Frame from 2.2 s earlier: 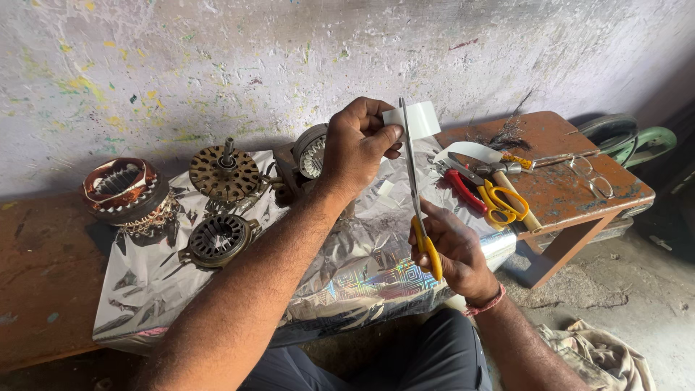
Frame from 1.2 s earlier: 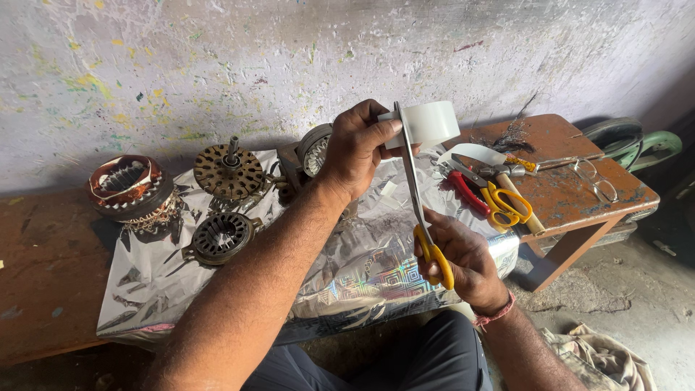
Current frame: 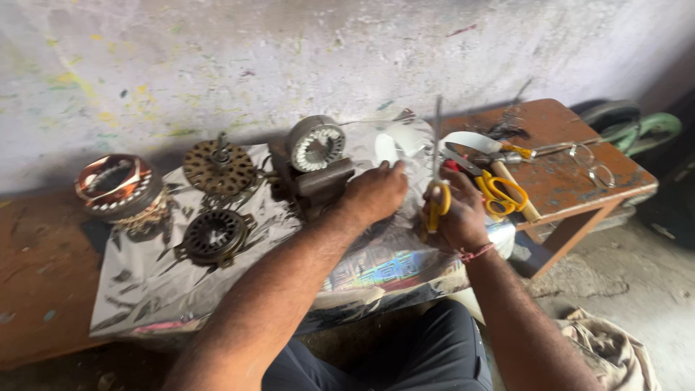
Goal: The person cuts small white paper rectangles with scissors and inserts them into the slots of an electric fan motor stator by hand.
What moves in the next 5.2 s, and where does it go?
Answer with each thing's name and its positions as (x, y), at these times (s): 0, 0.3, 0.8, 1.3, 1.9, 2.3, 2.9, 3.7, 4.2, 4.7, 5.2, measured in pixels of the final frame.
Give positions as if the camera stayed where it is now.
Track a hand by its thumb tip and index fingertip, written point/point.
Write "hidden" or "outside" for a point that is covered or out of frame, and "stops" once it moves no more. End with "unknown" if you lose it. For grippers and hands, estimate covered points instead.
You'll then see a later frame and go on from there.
large yellow-handled scissors: (437, 174) (431, 168) (400, 192) (399, 189) (400, 187) (401, 188) (399, 192) (440, 155) (418, 155) (389, 155) (376, 119)
long white paper strip: (397, 144) (402, 112) (380, 70) (400, 96) (400, 94) (399, 95) (390, 97) (351, 62) (362, 101) (376, 45) (381, 46)
left hand: (395, 190)/(391, 185) (394, 104)/(400, 90) (360, 74)/(357, 61) (373, 101)/(369, 88) (373, 104)/(370, 91) (376, 104)/(372, 92) (372, 99)/(371, 98) (390, 104)/(385, 108) (387, 140)/(387, 131) (361, 54)/(359, 47) (356, 54)/(353, 45)
right hand: (438, 191)/(438, 172) (426, 198)/(431, 165) (408, 245)/(400, 186) (402, 240)/(403, 178) (402, 238)/(405, 177) (404, 236)/(404, 180) (413, 236)/(404, 187) (429, 182)/(437, 153) (414, 176)/(420, 149) (390, 192)/(390, 149) (378, 147)/(379, 109)

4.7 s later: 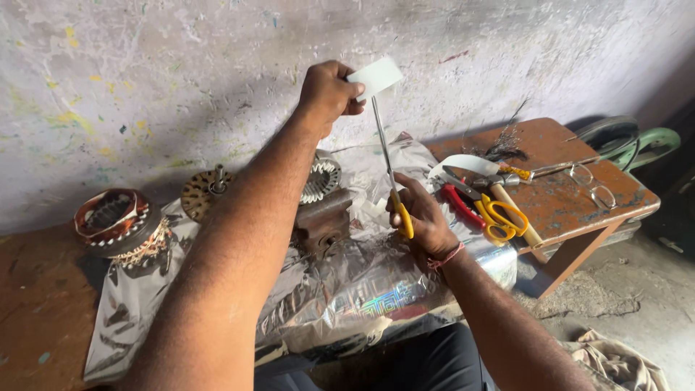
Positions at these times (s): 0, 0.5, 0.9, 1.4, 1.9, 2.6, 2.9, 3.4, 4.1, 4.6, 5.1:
large yellow-handled scissors: (392, 182) (378, 147) (377, 152) (378, 152) (377, 154) (375, 154) (374, 155) (373, 159) (424, 144) (420, 134) (380, 159)
long white paper strip: (377, 77) (382, 78) (374, 82) (379, 83) (378, 86) (373, 84) (372, 85) (375, 88) (334, 97) (378, 88) (347, 59)
left hand: (362, 86)/(360, 79) (357, 86)/(354, 78) (356, 90)/(355, 82) (356, 90)/(356, 83) (356, 91)/(355, 83) (355, 91)/(354, 83) (354, 83)/(351, 84) (350, 83)/(347, 82) (382, 132)/(385, 126) (386, 116)/(381, 111) (343, 61)/(337, 44)
right hand: (394, 220)/(393, 176) (381, 175)/(380, 137) (382, 191)/(381, 149) (382, 189)/(382, 150) (380, 191)/(381, 150) (380, 190)/(379, 153) (382, 192)/(378, 154) (383, 198)/(376, 157) (416, 161)/(426, 137) (404, 167)/(423, 129) (378, 193)/(381, 150)

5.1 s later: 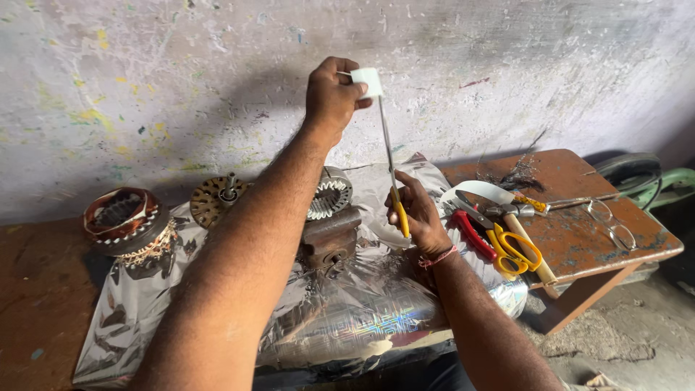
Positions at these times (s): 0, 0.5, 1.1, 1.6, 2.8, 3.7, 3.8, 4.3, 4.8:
large yellow-handled scissors: (393, 182) (394, 179) (390, 178) (390, 178) (390, 179) (387, 180) (386, 179) (393, 174) (404, 156)
long white paper strip: (367, 83) (384, 100) (395, 109) (398, 109) (395, 108) (395, 108) (397, 106) (407, 81) (366, 191)
left hand: (364, 84)/(358, 67) (376, 105)/(373, 98) (377, 113)/(377, 104) (377, 114)/(376, 103) (376, 113)/(375, 103) (370, 104)/(367, 103) (370, 104)/(367, 103) (360, 82)/(356, 82) (403, 191)/(397, 183)
right hand: (388, 216)/(394, 173) (390, 216)/(396, 171) (388, 214)/(394, 174) (389, 214)/(394, 174) (389, 213)/(394, 174) (396, 220)/(390, 179) (397, 219)/(389, 179) (403, 213)/(400, 179) (408, 195)/(418, 192)

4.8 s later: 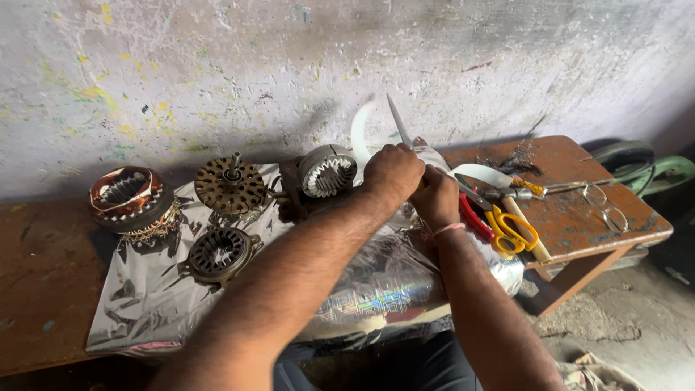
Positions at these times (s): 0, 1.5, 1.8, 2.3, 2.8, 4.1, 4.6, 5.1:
large yellow-handled scissors: (406, 139) (421, 198) stops
smaller yellow-handled scissors: (497, 214) (497, 214) (497, 214) (497, 214) (497, 214) (491, 209) (474, 268) (458, 273)
left hand: (405, 174)/(399, 166) (384, 240)/(382, 216) (383, 244)/(385, 209) (382, 241)/(384, 224) (382, 243)/(388, 227) (384, 245)/(382, 234) (390, 260)/(384, 212) (386, 261)/(384, 211)
right hand: (409, 178)/(418, 175) (396, 244)/(391, 235) (393, 245)/(390, 236) (396, 243)/(393, 238) (395, 245)/(393, 241) (478, 195)/(474, 188) (424, 244)/(420, 240) (402, 246)/(415, 249)

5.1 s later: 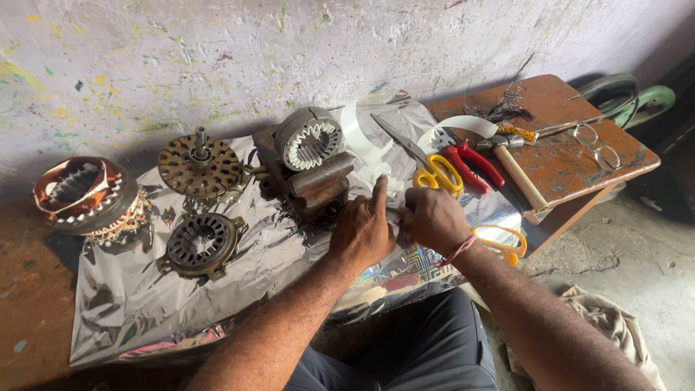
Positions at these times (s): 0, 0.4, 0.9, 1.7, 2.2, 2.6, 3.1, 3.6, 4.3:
smaller yellow-handled scissors: (462, 231) (459, 237) (465, 235) (460, 228) (459, 234) (487, 190) (452, 189) stops
small white paper rectangle: hidden hidden hidden (387, 203) (385, 208) (374, 199) (356, 185) (332, 165) (302, 150)
left hand: (383, 227)/(377, 175) (390, 226)/(378, 175) (395, 233)/(363, 182) (370, 222)/(390, 168) (371, 223)/(385, 168) (379, 208)/(385, 189) (387, 206)/(392, 186) (333, 210)/(329, 208) (333, 214)/(330, 211)
right hand: (400, 210)/(413, 211) (403, 208)/(409, 211) (417, 203)/(412, 194) (395, 232)/(393, 214) (391, 241)/(395, 228) (429, 181)/(420, 177) (404, 216)/(404, 193) (351, 181)/(337, 166) (327, 168)/(312, 140)

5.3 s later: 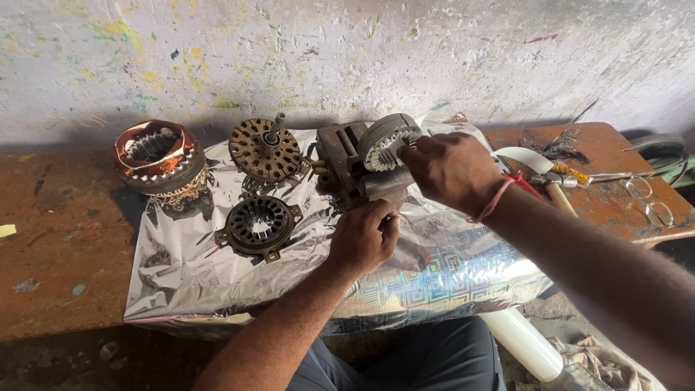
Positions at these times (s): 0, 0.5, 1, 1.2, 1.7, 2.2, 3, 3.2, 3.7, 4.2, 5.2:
large yellow-handled scissors: (490, 178) (490, 178) (490, 178) (490, 178) (479, 178) (498, 190) (493, 231) (495, 231) (500, 234) (504, 237) (530, 198)
smaller yellow-handled scissors: (525, 214) (525, 214) (512, 215) (519, 209) (508, 229) stops
small white paper rectangle: (400, 153) (408, 193) (416, 231) (417, 235) (419, 237) (442, 208) (464, 148) (465, 148) (468, 150) (473, 153) (452, 169)
left hand: (396, 219)/(392, 220) (406, 223)/(398, 198) (416, 238)/(412, 236) (417, 243)/(415, 240) (421, 247)/(417, 243) (442, 210)/(440, 215) (463, 148)/(454, 158) (466, 148)/(457, 159) (467, 151)/(459, 161) (472, 152)/(462, 163) (451, 172)/(442, 179)
right hand: (411, 163)/(401, 152) (419, 216)/(425, 218) (507, 215)/(509, 205) (503, 215)/(512, 204) (468, 190)/(477, 189) (485, 184)/(489, 170) (489, 297)/(476, 242) (493, 297)/(477, 242) (496, 301)/(481, 245) (500, 300)/(486, 249) (511, 229)/(514, 204)

